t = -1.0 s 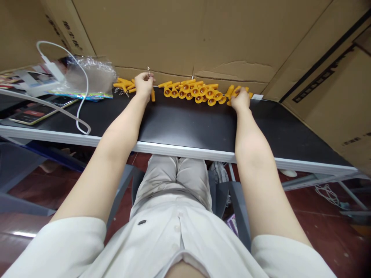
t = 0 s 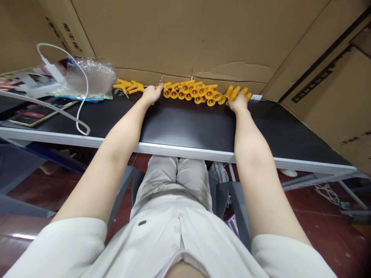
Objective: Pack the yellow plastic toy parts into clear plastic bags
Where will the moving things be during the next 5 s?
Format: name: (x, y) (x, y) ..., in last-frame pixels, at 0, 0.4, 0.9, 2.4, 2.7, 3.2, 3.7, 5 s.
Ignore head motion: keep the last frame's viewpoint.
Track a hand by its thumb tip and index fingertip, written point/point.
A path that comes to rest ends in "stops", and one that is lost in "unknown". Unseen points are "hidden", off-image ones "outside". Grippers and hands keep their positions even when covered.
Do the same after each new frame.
yellow T-handle corkscrew: (158, 86) (160, 87) (165, 87) (172, 94) stops
yellow plastic sleeve: (235, 93) (235, 92) (222, 80) (193, 95) (190, 94) (191, 94) stops
left hand: (163, 85)/(161, 94) (162, 94)/(162, 91) (165, 96)/(165, 95) (170, 97)/(170, 96) (172, 96)/(173, 93) (173, 101)/(175, 94) (177, 99)/(175, 97) (175, 98)/(177, 91)
right hand: (227, 98)/(234, 94) (229, 101)/(233, 93) (219, 83)/(219, 79) (194, 100)/(194, 94) (189, 99)/(189, 94) (187, 99)/(190, 93) (188, 99)/(192, 90) (189, 90)/(198, 93)

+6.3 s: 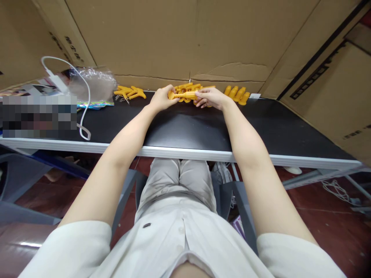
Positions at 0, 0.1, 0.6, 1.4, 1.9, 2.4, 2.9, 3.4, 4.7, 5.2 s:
yellow T-handle corkscrew: (173, 95) (173, 95) (173, 95) (188, 74) (189, 71) (183, 84) (180, 86) stops
yellow plastic sleeve: (190, 95) (190, 95) (191, 95) (205, 78) (197, 77) (182, 89) (184, 92) stops
left hand: (176, 101)/(175, 94) (177, 101)/(175, 94) (177, 101)/(176, 94) (173, 97)/(171, 81) (169, 101)/(171, 98) (165, 106)/(165, 97) (168, 107)/(165, 92) (167, 105)/(166, 93) (140, 96)/(137, 102) (130, 95)/(132, 95)
right hand: (189, 93)/(194, 96) (188, 90)/(194, 96) (192, 86)/(195, 96) (208, 70)/(206, 77) (192, 84)/(191, 72) (176, 94)/(173, 90) (210, 82)/(209, 70) (237, 101)/(245, 87) (233, 105)/(236, 102) (232, 106)/(235, 101)

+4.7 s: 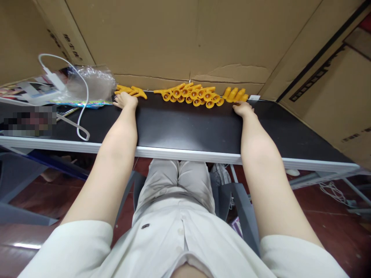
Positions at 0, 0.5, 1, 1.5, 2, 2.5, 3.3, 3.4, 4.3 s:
yellow T-handle corkscrew: (139, 92) (139, 92) (135, 78) (154, 95) (155, 96) (154, 90) (164, 92) (165, 93) (167, 95)
yellow plastic sleeve: (244, 98) (244, 98) (244, 98) (244, 98) (250, 94) (249, 79) (209, 80) (202, 87) (197, 94)
left hand: (140, 96)/(136, 101) (129, 94)/(131, 95) (137, 80)/(136, 79) (154, 92)/(154, 90) (156, 103)/(155, 101) (155, 96)/(157, 93) (167, 96)/(166, 91) (168, 97)/(167, 92) (167, 100)/(167, 94)
right hand: (232, 106)/(235, 103) (232, 107)/(235, 103) (231, 107)/(234, 102) (231, 107)/(233, 102) (234, 104)/(240, 94) (242, 86)/(240, 81) (200, 89)/(205, 76) (197, 96)/(200, 84) (196, 102)/(196, 92)

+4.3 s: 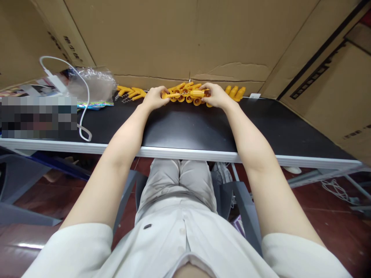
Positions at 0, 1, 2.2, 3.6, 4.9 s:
yellow T-handle corkscrew: (167, 95) (173, 95) stops
left hand: (168, 100)/(167, 94) (174, 99)/(175, 94) (178, 100)/(177, 93) stops
right hand: (196, 102)/(196, 92) (189, 89)/(196, 94) (198, 77)/(198, 102) (190, 86)/(196, 97) (196, 85)/(199, 95)

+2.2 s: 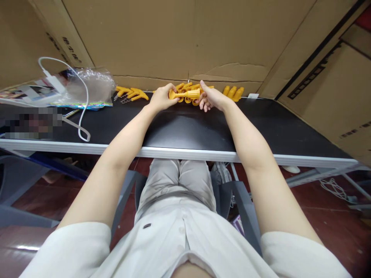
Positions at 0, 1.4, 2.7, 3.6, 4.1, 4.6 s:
yellow T-handle corkscrew: (173, 95) (173, 96) (173, 96) (203, 59) (208, 75) (204, 79)
yellow plastic sleeve: (193, 93) (192, 95) (193, 96) (219, 71) (214, 83) (209, 86)
left hand: (177, 100)/(176, 93) (177, 101)/(175, 94) (178, 102)/(177, 94) (183, 101)/(181, 87) (179, 102)/(180, 99) (178, 101)/(178, 100)
right hand: (196, 77)/(197, 102) (189, 87)/(194, 97) (194, 86)/(198, 95) (222, 59)/(214, 72) (209, 86)/(211, 78) (204, 89)/(206, 80)

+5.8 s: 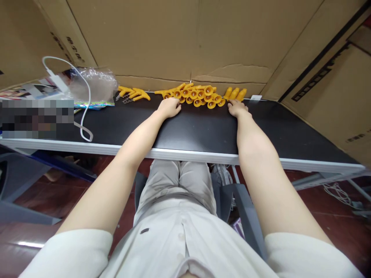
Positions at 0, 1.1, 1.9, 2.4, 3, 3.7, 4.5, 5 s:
yellow T-handle corkscrew: (142, 94) (144, 94) (148, 85) (150, 68) (159, 74) (159, 77) (174, 91) (177, 92)
yellow plastic sleeve: (242, 94) (242, 94) (242, 95) (237, 87) (189, 97) (187, 95) (190, 93) (195, 93)
left hand: (178, 106)/(178, 108) (152, 97)/(143, 85) (162, 93)/(154, 83) (164, 62)/(161, 80) (167, 64)/(158, 66) (165, 73)/(156, 67) (177, 91)/(176, 83) (176, 99)/(178, 91)

